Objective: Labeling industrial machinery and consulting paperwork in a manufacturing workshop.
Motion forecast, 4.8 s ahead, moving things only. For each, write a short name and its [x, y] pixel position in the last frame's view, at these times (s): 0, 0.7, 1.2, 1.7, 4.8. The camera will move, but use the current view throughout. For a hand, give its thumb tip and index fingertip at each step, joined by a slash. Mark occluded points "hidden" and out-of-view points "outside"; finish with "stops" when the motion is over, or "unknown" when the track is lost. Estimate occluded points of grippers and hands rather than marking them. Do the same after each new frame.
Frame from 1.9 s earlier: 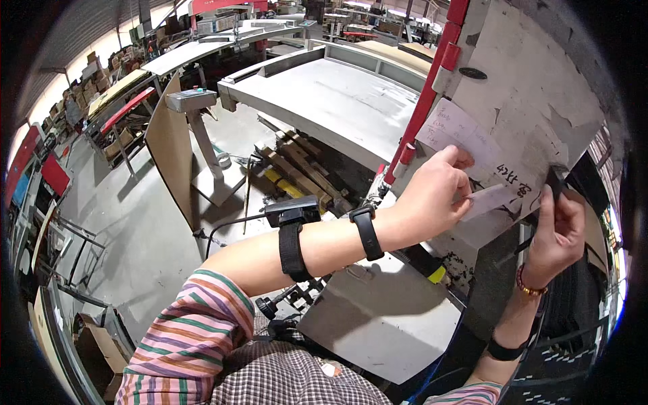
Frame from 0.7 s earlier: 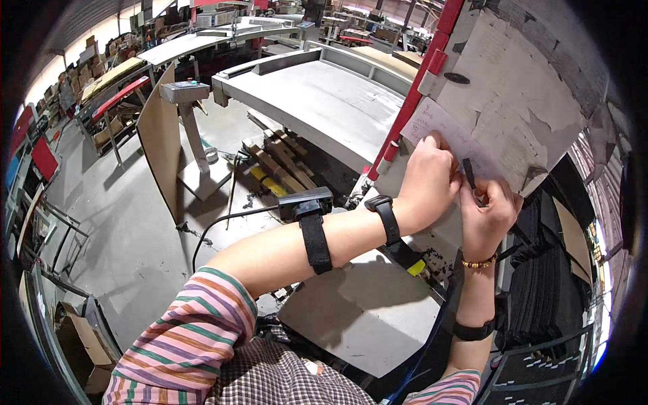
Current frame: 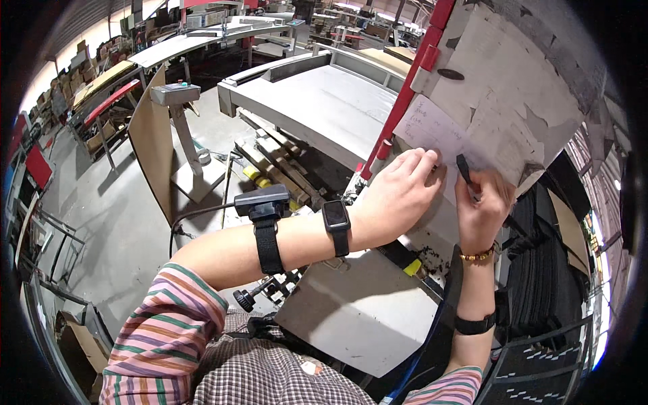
black oblong magnet: [464, 169] [453, 157] [451, 155] [451, 155] hidden
white handwritten paper slip: [452, 184] [460, 182] [466, 181] [466, 181] hidden
left hand: [420, 193]/[440, 166] [425, 196]/[434, 180] [365, 231]/[382, 192] [155, 305]/[159, 294] [42, 104]/[41, 104]
right hand: [465, 179]/[472, 181] [450, 171]/[464, 168] [514, 321]/[520, 318] [173, 344]/[181, 333] [44, 110]/[43, 112]

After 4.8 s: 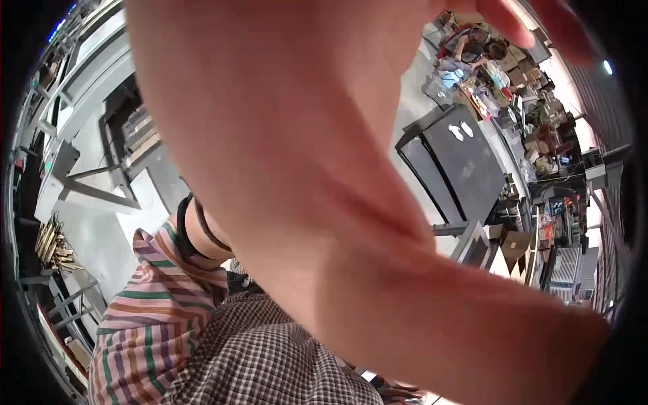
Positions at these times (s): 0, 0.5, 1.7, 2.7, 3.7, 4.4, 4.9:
left hand: [498, 339]/[552, 234] [533, 77]/[535, 60] [473, 51]/[473, 53] [485, 55]/[484, 58] [483, 60]/[483, 60] stops
right hand: [403, 282]/[376, 260] [477, 58]/[464, 51] [475, 64]/[473, 65] [486, 62]/[485, 65] [489, 63]/[489, 65] [489, 62]/[489, 64] [490, 68]/[492, 70]

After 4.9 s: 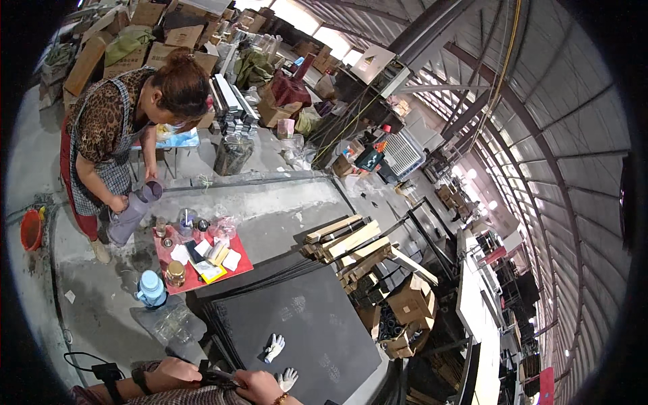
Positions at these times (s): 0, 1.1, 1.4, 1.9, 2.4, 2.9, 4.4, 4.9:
left hand: [199, 385]/[193, 383] [194, 384]/[188, 382] [194, 383]/[187, 381] [191, 381]/[185, 380] [183, 384]/[188, 379] [191, 386]/[196, 382] [196, 392]/[196, 388] [200, 394]/[198, 389]
right hand: [237, 388]/[242, 384] [220, 390]/[219, 385] [217, 388]/[218, 384] [216, 387]/[219, 382] [219, 391]/[217, 383] [222, 394]/[220, 385] [218, 394]/[219, 388] [219, 396]/[221, 391]

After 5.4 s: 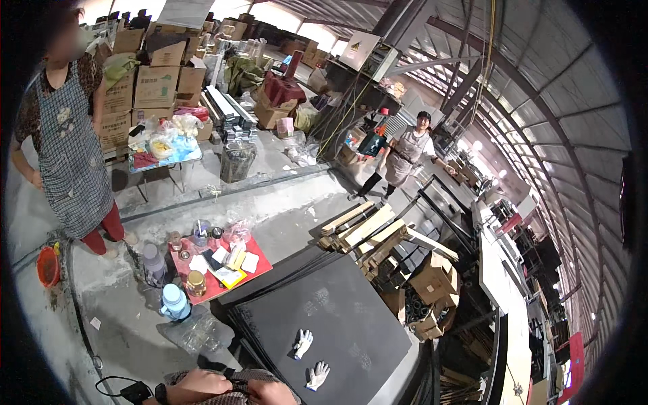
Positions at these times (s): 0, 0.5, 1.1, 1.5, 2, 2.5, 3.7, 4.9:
left hand: [227, 397]/[228, 390] [229, 394]/[227, 387] [228, 390]/[227, 385] [230, 389]/[228, 385] [231, 389]/[228, 385] [234, 399]/[233, 395] outside outside
right hand: [248, 394]/[249, 388] [249, 392]/[243, 383] [249, 388]/[244, 380] [252, 386]/[242, 376] [253, 387]/[243, 374] [256, 399]/[250, 384] outside unknown

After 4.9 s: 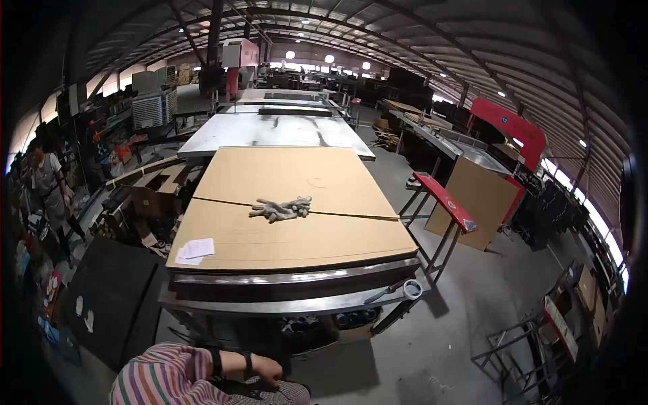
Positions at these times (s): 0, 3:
left hand: [275, 387]/[274, 382] [538, 204]/[537, 204]
right hand: outside [544, 238]/[544, 238]

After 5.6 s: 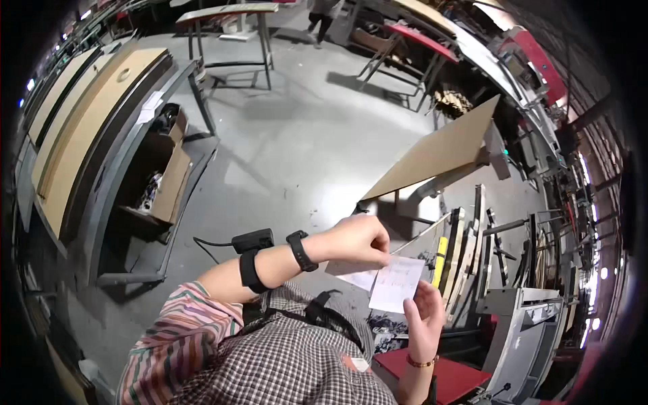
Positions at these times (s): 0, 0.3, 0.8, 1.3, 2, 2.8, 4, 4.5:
white handwritten paper note: [354, 273] [292, 165] [250, 76] [246, 31] [246, 16] [251, 28] stops
white handwritten paper slip: [397, 283] [319, 122] [269, 42] [257, 3] outside stops
left hand: [387, 269]/[383, 263] [311, 148]/[306, 149] [255, 65]/[252, 69] [250, 24]/[250, 27] [248, 11]/[247, 15] [250, 21]/[250, 25] [242, 18]/[240, 21] [231, 4]/[232, 7]
right hand: [412, 306]/[423, 291] [341, 167]/[342, 167] [287, 67]/[289, 68] [276, 24]/[276, 24] [267, 18]/[265, 21] [260, 27]/[259, 29] [260, 22]/[258, 26] [262, 21]/[261, 24]

